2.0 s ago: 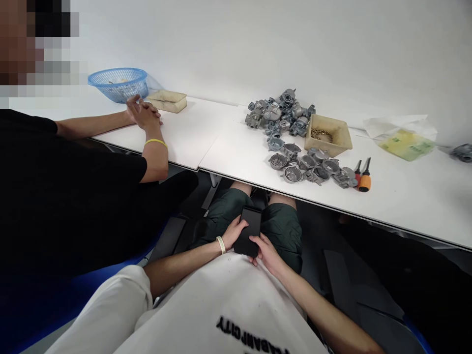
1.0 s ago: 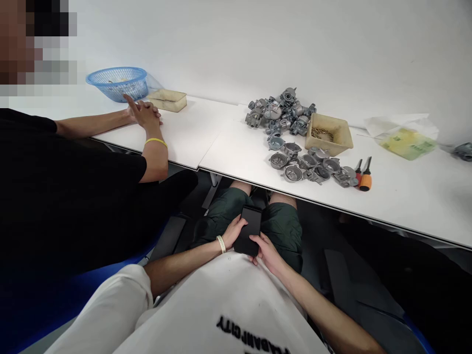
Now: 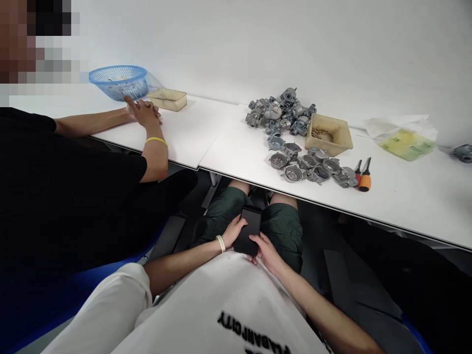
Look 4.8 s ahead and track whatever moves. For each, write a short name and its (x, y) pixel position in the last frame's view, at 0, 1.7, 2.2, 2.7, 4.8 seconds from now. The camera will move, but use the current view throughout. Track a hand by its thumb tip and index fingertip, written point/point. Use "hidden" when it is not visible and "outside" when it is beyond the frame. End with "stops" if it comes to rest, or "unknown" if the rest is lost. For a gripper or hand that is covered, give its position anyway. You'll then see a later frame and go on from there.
left hand: (246, 221)/(249, 222) (240, 210)/(253, 224) unknown
right hand: (249, 235)/(248, 234) (247, 245)/(245, 238) (247, 243)/(244, 235) (252, 232)/(254, 223) (255, 231)/(251, 223)

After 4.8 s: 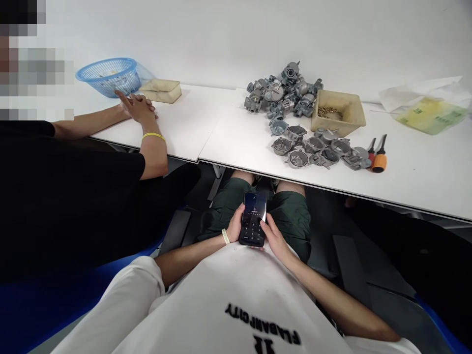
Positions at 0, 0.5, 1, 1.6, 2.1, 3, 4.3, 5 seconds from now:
right hand: (260, 220)/(256, 213) (258, 222)/(257, 214) (256, 225)/(257, 216) (258, 227)/(256, 217) (257, 226)/(256, 217) (258, 228)/(256, 215) (249, 242)/(251, 211) (247, 240)/(252, 212)

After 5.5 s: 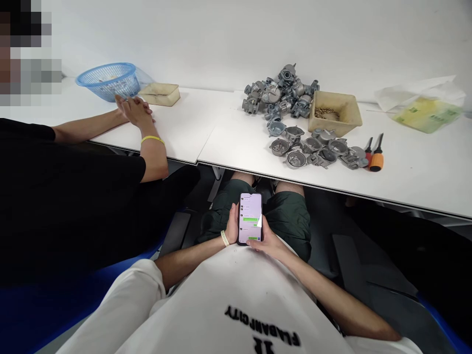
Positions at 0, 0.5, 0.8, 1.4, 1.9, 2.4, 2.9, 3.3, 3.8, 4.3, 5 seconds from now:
left hand: (235, 203)/(249, 202) (235, 202)/(249, 201) (234, 202)/(250, 201) (234, 202)/(251, 202) (235, 202)/(251, 203) (233, 203)/(245, 201) (237, 202)/(251, 202) (241, 205)/(252, 203) (244, 207)/(251, 204) (243, 206)/(252, 205) (248, 210)/(251, 205)
right hand: (247, 241)/(252, 213) (247, 241)/(251, 213) (247, 241)/(251, 213) (247, 241)/(252, 213) (247, 241)/(251, 213) (249, 240)/(252, 212) (258, 225)/(253, 217) stops

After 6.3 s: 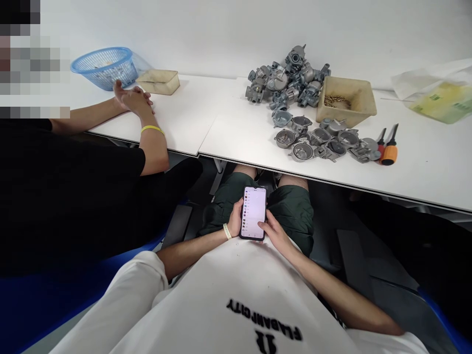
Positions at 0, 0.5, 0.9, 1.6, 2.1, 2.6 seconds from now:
left hand: (243, 198)/(258, 201) (242, 197)/(257, 199) (238, 196)/(250, 194) (237, 195)/(249, 195) (237, 195)/(253, 198) (237, 195)/(252, 197)
right hand: (259, 222)/(255, 209) (255, 227)/(255, 209) (248, 232)/(260, 203) (249, 235)/(260, 202) (256, 222)/(258, 205) (257, 219)/(262, 203)

